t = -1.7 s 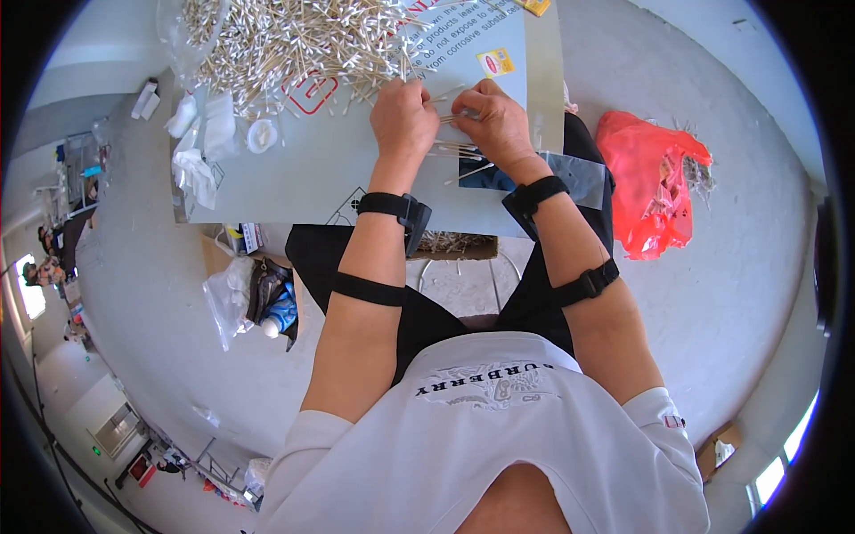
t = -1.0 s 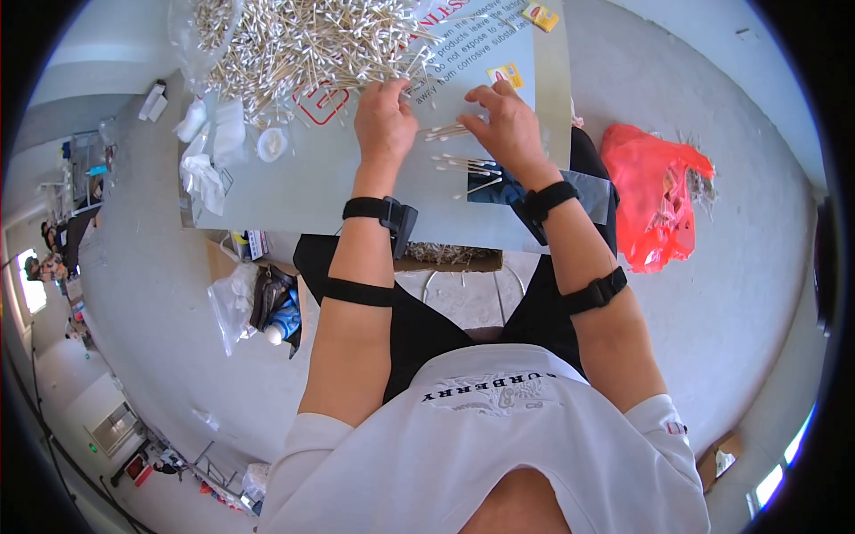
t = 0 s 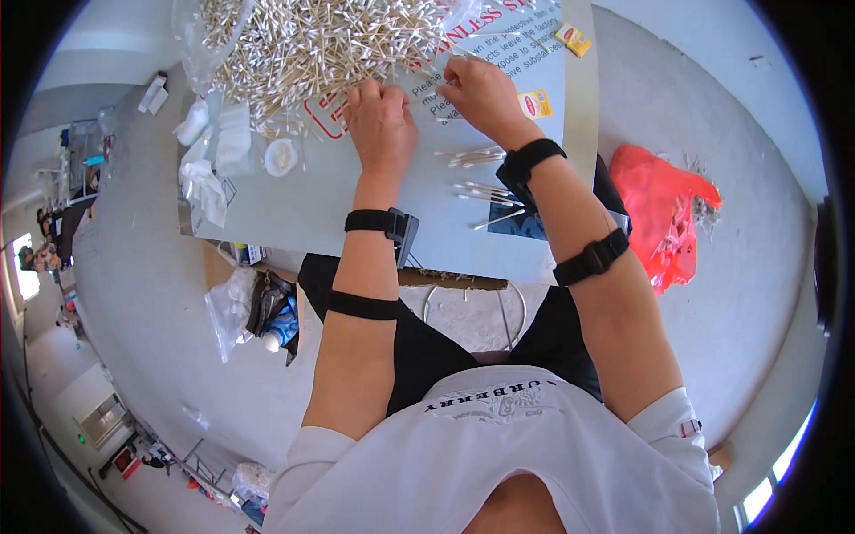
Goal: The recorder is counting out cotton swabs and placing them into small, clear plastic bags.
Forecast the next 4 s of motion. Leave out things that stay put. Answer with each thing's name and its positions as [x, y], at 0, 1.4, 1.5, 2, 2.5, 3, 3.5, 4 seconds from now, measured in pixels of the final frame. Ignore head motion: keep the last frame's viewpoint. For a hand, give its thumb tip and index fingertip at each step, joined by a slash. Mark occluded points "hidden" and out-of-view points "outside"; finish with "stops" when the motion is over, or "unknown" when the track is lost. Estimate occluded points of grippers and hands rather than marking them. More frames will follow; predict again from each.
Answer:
first bunch of cotton swabs: [481, 182] [481, 182] [481, 182] [486, 150] [499, 191] [486, 184] [494, 184] [493, 184]
left hand: [401, 107]/[403, 101] [444, 105]/[450, 98] [437, 109]/[446, 101] [469, 141]/[472, 131] [513, 211]/[495, 158] [459, 173]/[432, 135] [511, 207]/[483, 153] [492, 184]/[461, 140]
right hand: [444, 86]/[454, 83] [484, 79]/[490, 79] [505, 92]/[510, 92] [507, 288]/[510, 284] [544, 188]/[539, 169] [535, 175]/[527, 151] [551, 173]/[538, 150] [543, 172]/[533, 150]

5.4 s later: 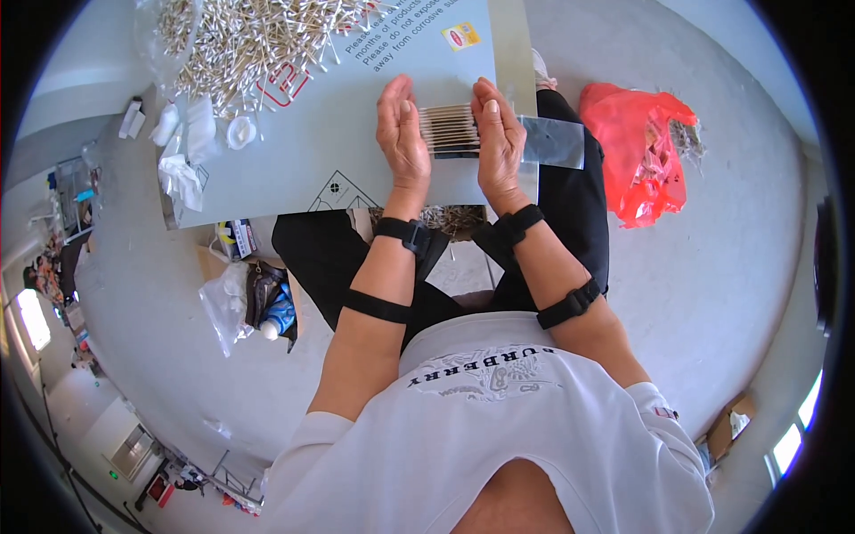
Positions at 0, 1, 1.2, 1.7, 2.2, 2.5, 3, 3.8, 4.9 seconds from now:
first bunch of cotton swabs: [448, 128] [455, 126] [455, 126] [456, 127] [456, 128] [455, 127] [456, 128] [456, 124] [489, 131]
small clear plastic bag: [553, 142] [553, 142] [553, 142] [553, 142] [553, 142] [553, 142] [553, 142] [553, 142] [535, 132]
left hand: [405, 100]/[402, 75] [479, 167]/[442, 104] stops
right hand: [496, 101]/[482, 84] [483, 142]/[481, 136] [483, 142]/[481, 135] [481, 140]/[480, 132] [479, 138]/[479, 130] [479, 132]/[477, 120] [477, 133]/[476, 119] [475, 141]/[476, 103] [524, 130]/[531, 130]

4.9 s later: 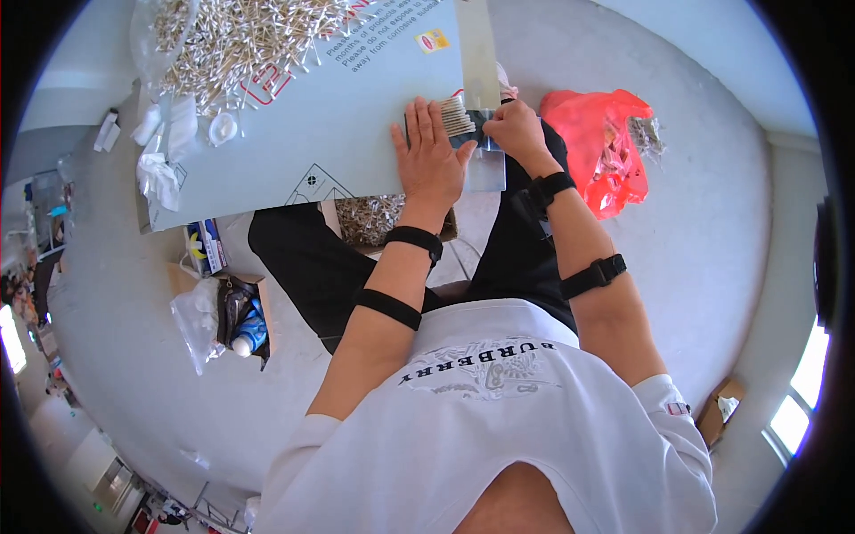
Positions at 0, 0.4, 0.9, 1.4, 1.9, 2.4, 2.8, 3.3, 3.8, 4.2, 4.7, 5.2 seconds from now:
first bunch of cotton swabs: [457, 126] [468, 129] [487, 128] [490, 127] stops
yellow paper label: [432, 41] [432, 41] [432, 41] [432, 41] [432, 41] [426, 50] [453, 98] [472, 127] [480, 126] [489, 127] stops
right hand: [488, 127]/[494, 127] [488, 125]/[492, 127] [508, 117]/[508, 121] [510, 120]/[506, 122] [498, 122]/[498, 120] [499, 126]/[496, 126] [499, 123]/[497, 122] [494, 122]/[494, 120] [492, 121]/[492, 120] [498, 120]/[494, 121] [501, 120]/[494, 123] [525, 122]/[533, 121]

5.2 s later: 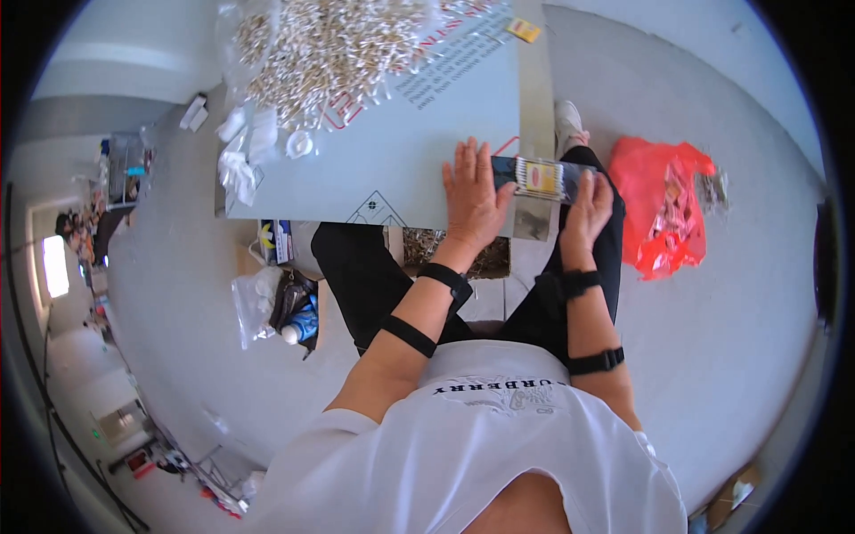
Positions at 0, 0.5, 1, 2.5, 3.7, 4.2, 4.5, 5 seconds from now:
small clear plastic bag: [556, 180] [530, 158] stops
left hand: [504, 185]/[478, 144] [360, 112]/[348, 104] [378, 107]/[376, 72] [433, 158]/[430, 145] [424, 139]/[425, 131] [437, 150]/[433, 147] [444, 153]/[440, 150] [445, 154]/[441, 151]
right hand: [578, 172]/[588, 170] [473, 164]/[475, 155] [384, 84]/[389, 62] [471, 169]/[470, 149] [473, 167]/[472, 152] [469, 153]/[470, 151] stops

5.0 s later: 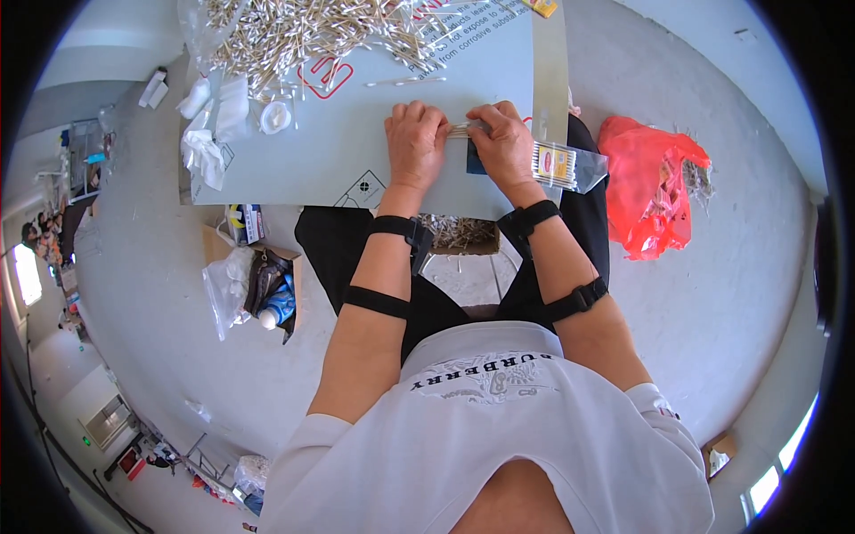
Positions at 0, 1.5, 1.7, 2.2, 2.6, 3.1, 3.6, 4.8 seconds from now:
left hand: [447, 129]/[444, 125] [400, 83]/[401, 75] [403, 88]/[404, 82] [420, 108]/[419, 89] [425, 113]/[428, 89] [420, 115]/[422, 99] [417, 66]/[399, 31] [428, 105]/[431, 98]
right hand: [473, 128]/[473, 124] [460, 85]/[464, 84] [458, 90]/[461, 87] [444, 65]/[444, 63] [458, 83]/[456, 83] [454, 96]/[458, 92] [435, 46]/[441, 43] [463, 64]/[464, 62]

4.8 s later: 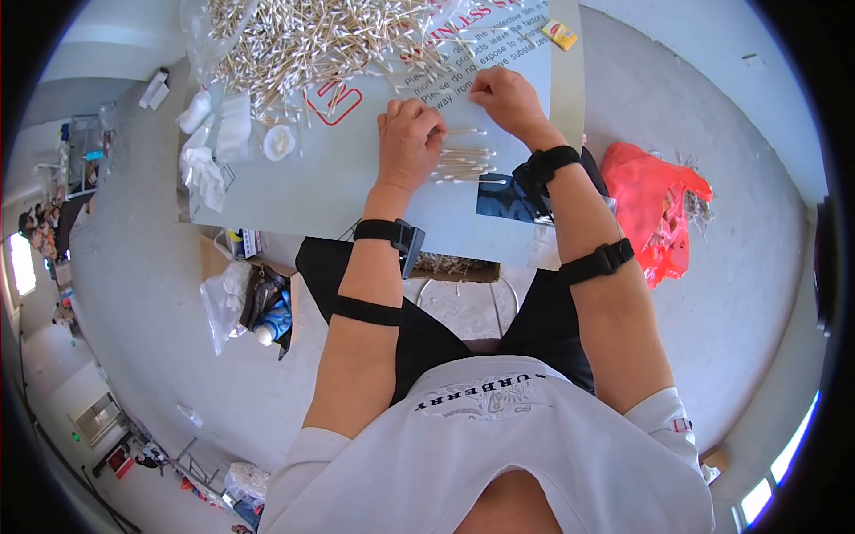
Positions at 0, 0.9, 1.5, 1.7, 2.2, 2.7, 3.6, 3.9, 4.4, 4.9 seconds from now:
second bunch of cotton swabs: [464, 163] [464, 163] [471, 165] [474, 161] [478, 160] [481, 161] [518, 182] [530, 190] [523, 194] [540, 194]
small clear plastic bag: [595, 215] [595, 215] [595, 215] [595, 215] [595, 215] [595, 215] [567, 209] [569, 210] [569, 204] [575, 208]
yellow paper label: hidden [568, 210] [568, 210] [568, 210] [568, 210] [568, 210] [553, 199] stops
left hand: [437, 135]/[441, 130] [432, 146]/[430, 125] [455, 152]/[437, 115] [481, 177]/[459, 130] unknown
right hand: [474, 92]/[476, 90] [502, 141]/[496, 126] [523, 138]/[509, 118] [505, 143]/[507, 115] [496, 184]/[499, 154] [501, 176]/[493, 140] [550, 196]/[569, 164] [549, 197]/[568, 164] [593, 182]/[584, 181] [577, 180]/[565, 176]

